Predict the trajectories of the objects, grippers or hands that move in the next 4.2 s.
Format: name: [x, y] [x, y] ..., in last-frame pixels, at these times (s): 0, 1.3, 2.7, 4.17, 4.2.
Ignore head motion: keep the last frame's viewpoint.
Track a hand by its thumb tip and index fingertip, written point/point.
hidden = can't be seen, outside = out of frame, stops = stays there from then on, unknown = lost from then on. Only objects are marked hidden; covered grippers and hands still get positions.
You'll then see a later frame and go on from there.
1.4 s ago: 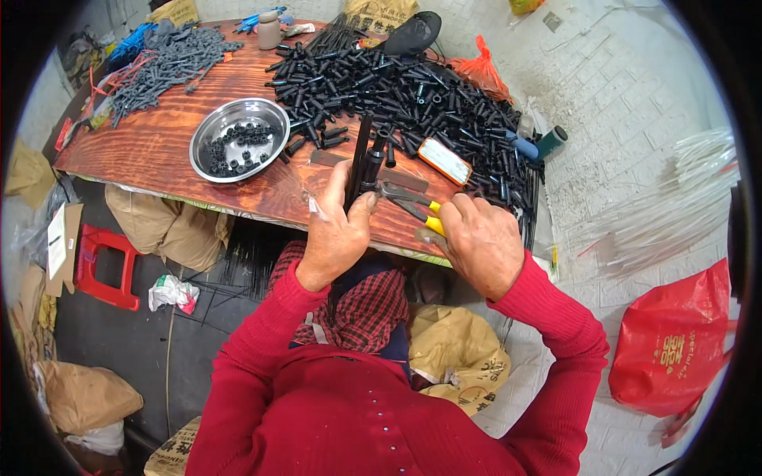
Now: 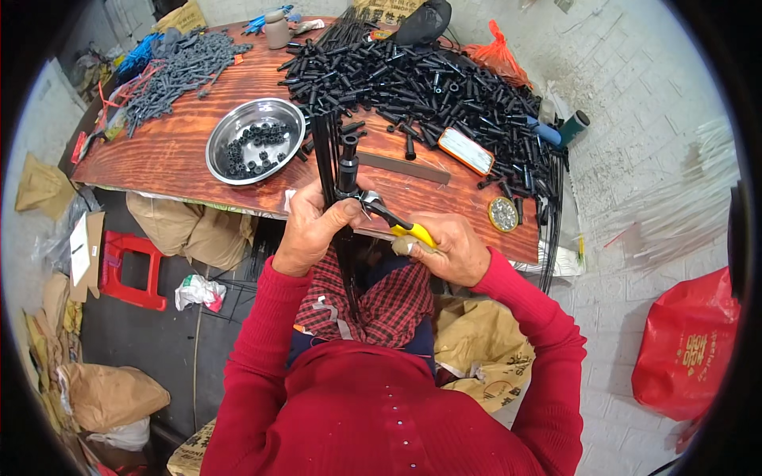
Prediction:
yellow-handled end-cutting pliers: [399, 224] [420, 252] [427, 245] [421, 231] [421, 231]
bundle of black umbrella ribs with plastic hub: [338, 214] [352, 223] [356, 221] [348, 218] [349, 218]
left hand: [359, 203]/[364, 188] [370, 216]/[377, 196] [370, 218]/[378, 196] [359, 204]/[373, 184] [359, 205]/[373, 186]
right hand: [405, 252]/[406, 235] [433, 229]/[438, 279] [447, 222]/[438, 290] [435, 248]/[418, 244] [436, 247]/[418, 243]

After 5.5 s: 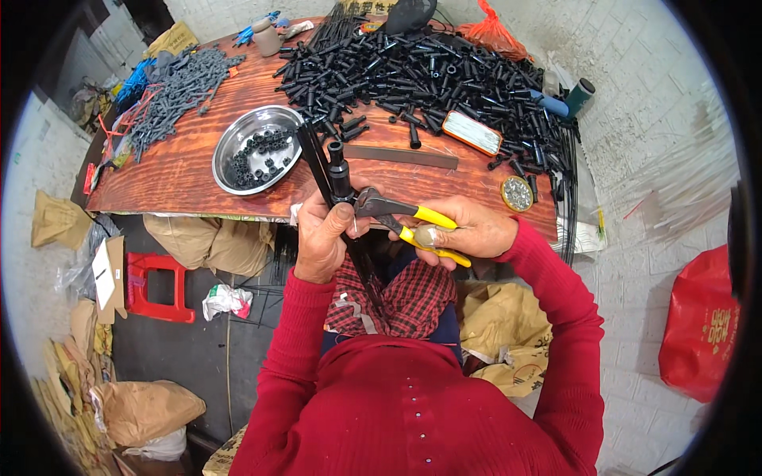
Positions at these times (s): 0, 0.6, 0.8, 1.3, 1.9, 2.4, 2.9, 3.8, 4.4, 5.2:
yellow-handled end-cutting pliers: [412, 223] [415, 229] [414, 225] [397, 171] [365, 186] [371, 182] [391, 169] [417, 202] [429, 206] [409, 220]
bundle of black umbrella ribs with plastic hub: [341, 218] [337, 219] [338, 214] [348, 212] [328, 216] [333, 207] [342, 203] [350, 204] [361, 202] [355, 202]
left hand: [342, 206]/[360, 181] [340, 204]/[351, 164] [343, 203]/[343, 160] [346, 194]/[350, 165] [340, 207]/[333, 176] [343, 200]/[334, 175] [359, 202]/[355, 164] [361, 192]/[364, 167] [375, 194]/[376, 172] [368, 194]/[371, 169]
right hand: [418, 237]/[399, 239] [428, 241]/[413, 241] [427, 241]/[415, 239] [382, 206]/[388, 174] [352, 227]/[357, 182] [354, 221]/[360, 179] [372, 204]/[380, 165] [420, 214]/[407, 202] [447, 226]/[437, 207] [414, 234]/[404, 217]

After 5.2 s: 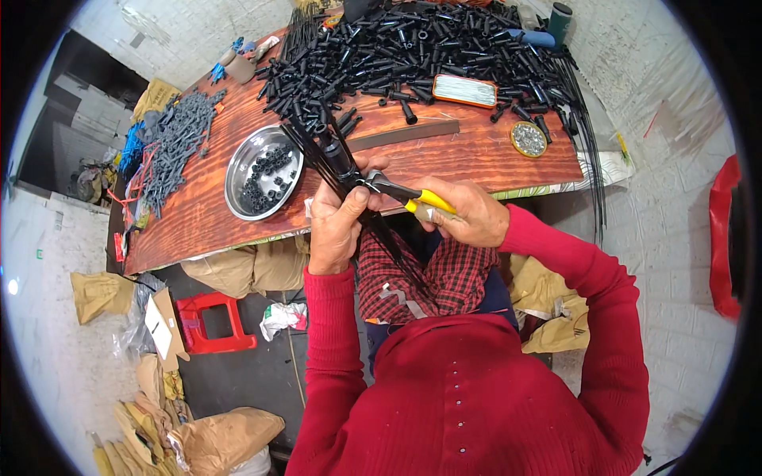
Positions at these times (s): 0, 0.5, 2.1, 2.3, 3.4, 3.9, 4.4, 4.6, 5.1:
yellow-handled end-cutting pliers: [417, 200] [426, 207] [435, 195] [434, 208] [443, 199] [446, 197] [439, 209] [439, 205] [439, 195]
bundle of black umbrella ribs with plastic hub: [356, 199] [352, 208] [364, 203] [361, 207] [373, 199] [375, 203] [371, 204] stops
left hand: [365, 187]/[363, 161] [362, 201]/[364, 175] [371, 193]/[371, 169] [374, 195]/[376, 170] [384, 192]/[384, 169] [382, 195]/[384, 169] [372, 192]/[378, 163] [359, 189]/[378, 159] [361, 184]/[384, 158]
right hand: [426, 212]/[410, 199] [438, 221]/[436, 226] [464, 219]/[456, 170] [464, 199]/[450, 224] [466, 219]/[441, 211] [465, 211]/[453, 219] [452, 222]/[451, 239] [455, 216]/[449, 228] [458, 205]/[454, 217]

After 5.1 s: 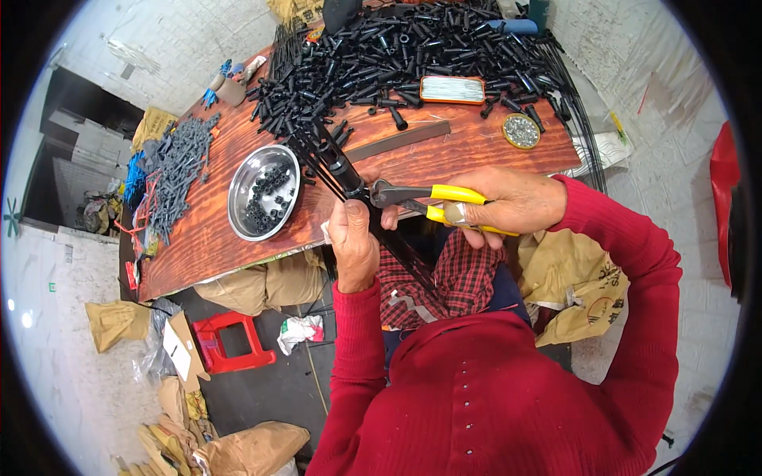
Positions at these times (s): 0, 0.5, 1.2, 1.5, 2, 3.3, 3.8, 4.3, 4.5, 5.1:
yellow-handled end-cutting pliers: [431, 202] [437, 199] [425, 196] [415, 206] [419, 200] [435, 197] [475, 135] [512, 126] [510, 124] [525, 113]
bundle of black umbrella ribs with plastic hub: [364, 212] [370, 211] [369, 213] [356, 220] [357, 217] [366, 213] [350, 223] [361, 216] [363, 217] [377, 210]
left hand: [352, 200]/[375, 171] [370, 199]/[378, 171] [371, 197]/[357, 170] [344, 204]/[342, 168] [349, 209]/[358, 178] [352, 196]/[368, 169] [320, 206]/[332, 172] [332, 201]/[343, 170] [338, 202]/[348, 170] [350, 194]/[364, 165]
right hand: [449, 211]/[449, 222] [461, 211]/[456, 214] [453, 213]/[448, 199] [435, 220]/[430, 222] [440, 212]/[434, 217] [458, 210]/[443, 214] [480, 159]/[481, 150] [531, 139]/[533, 133] [529, 138]/[532, 133] [519, 130]/[525, 125]

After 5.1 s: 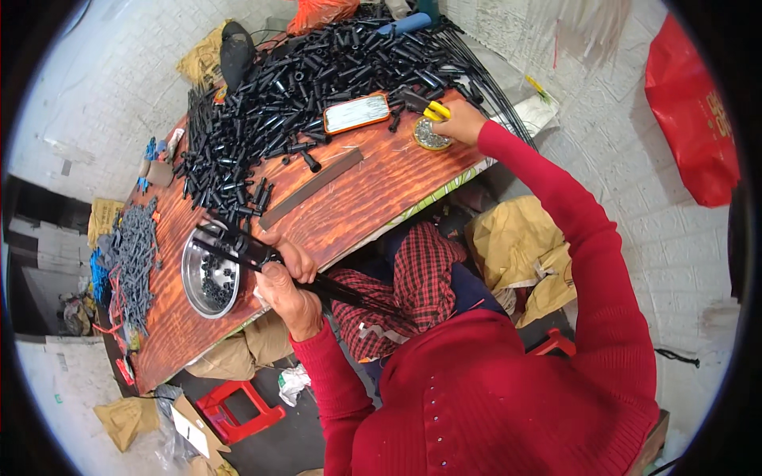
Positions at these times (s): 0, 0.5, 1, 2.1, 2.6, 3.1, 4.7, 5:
yellow-handled end-cutting pliers: [430, 109] [350, 169] [335, 229] [324, 211] [310, 203] [312, 200] [347, 229] [342, 233]
bundle of black umbrella ribs with plastic hub: [294, 274] [305, 272] [309, 266] [294, 270] [294, 267] [296, 265] [287, 271] [290, 271]
left hand: [262, 271]/[272, 233] [311, 244]/[303, 225] [313, 237]/[320, 228] [295, 247]/[299, 226] [286, 253]/[289, 219] [291, 254]/[290, 219] [275, 259]/[286, 225] [279, 259]/[290, 233]
right hand: [429, 129]/[434, 121] [349, 208]/[353, 204] [336, 238]/[320, 222] [315, 241]/[311, 235] [298, 233]/[282, 226] [300, 233]/[283, 227] [353, 240]/[358, 241] [353, 243]/[354, 246]

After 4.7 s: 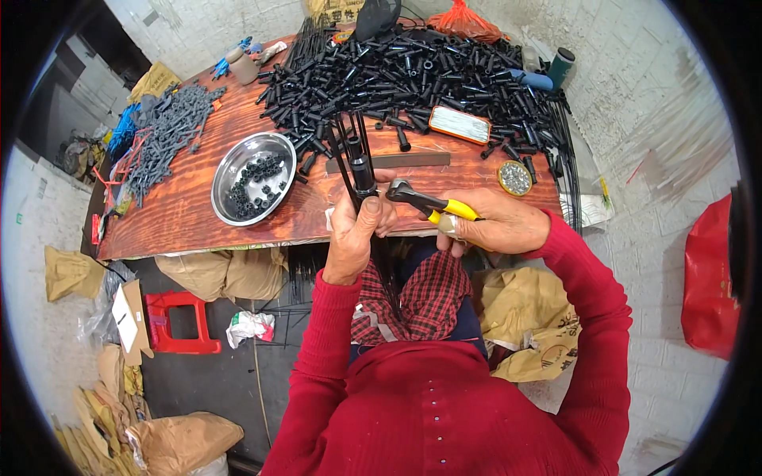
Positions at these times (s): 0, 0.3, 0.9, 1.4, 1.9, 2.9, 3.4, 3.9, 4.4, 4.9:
yellow-handled end-cutting pliers: [442, 211] [437, 211] [438, 210] [424, 204] [430, 203] [415, 192] [421, 189] [421, 193] [415, 204] [409, 203]
bundle of black umbrella ribs with plastic hub: [370, 214] [373, 216] [375, 214] [364, 207] [365, 209] [349, 213] [360, 216] [359, 219] [359, 222] [351, 223]
left hand: [373, 197]/[389, 175] [376, 199]/[390, 184] [378, 196]/[390, 180] [371, 189]/[376, 176] [374, 195]/[380, 189] [331, 185]/[362, 175] [342, 188]/[368, 200] [346, 193]/[365, 208] [350, 197]/[363, 183] [323, 194]/[362, 177]
right hand: [445, 222]/[441, 227] [444, 224]/[438, 228] [442, 222]/[437, 230] [429, 220]/[433, 216] [433, 218]/[437, 228] [424, 206]/[421, 193] [432, 206]/[432, 193] [434, 211]/[429, 198] [431, 220]/[429, 206] [409, 221]/[410, 226]

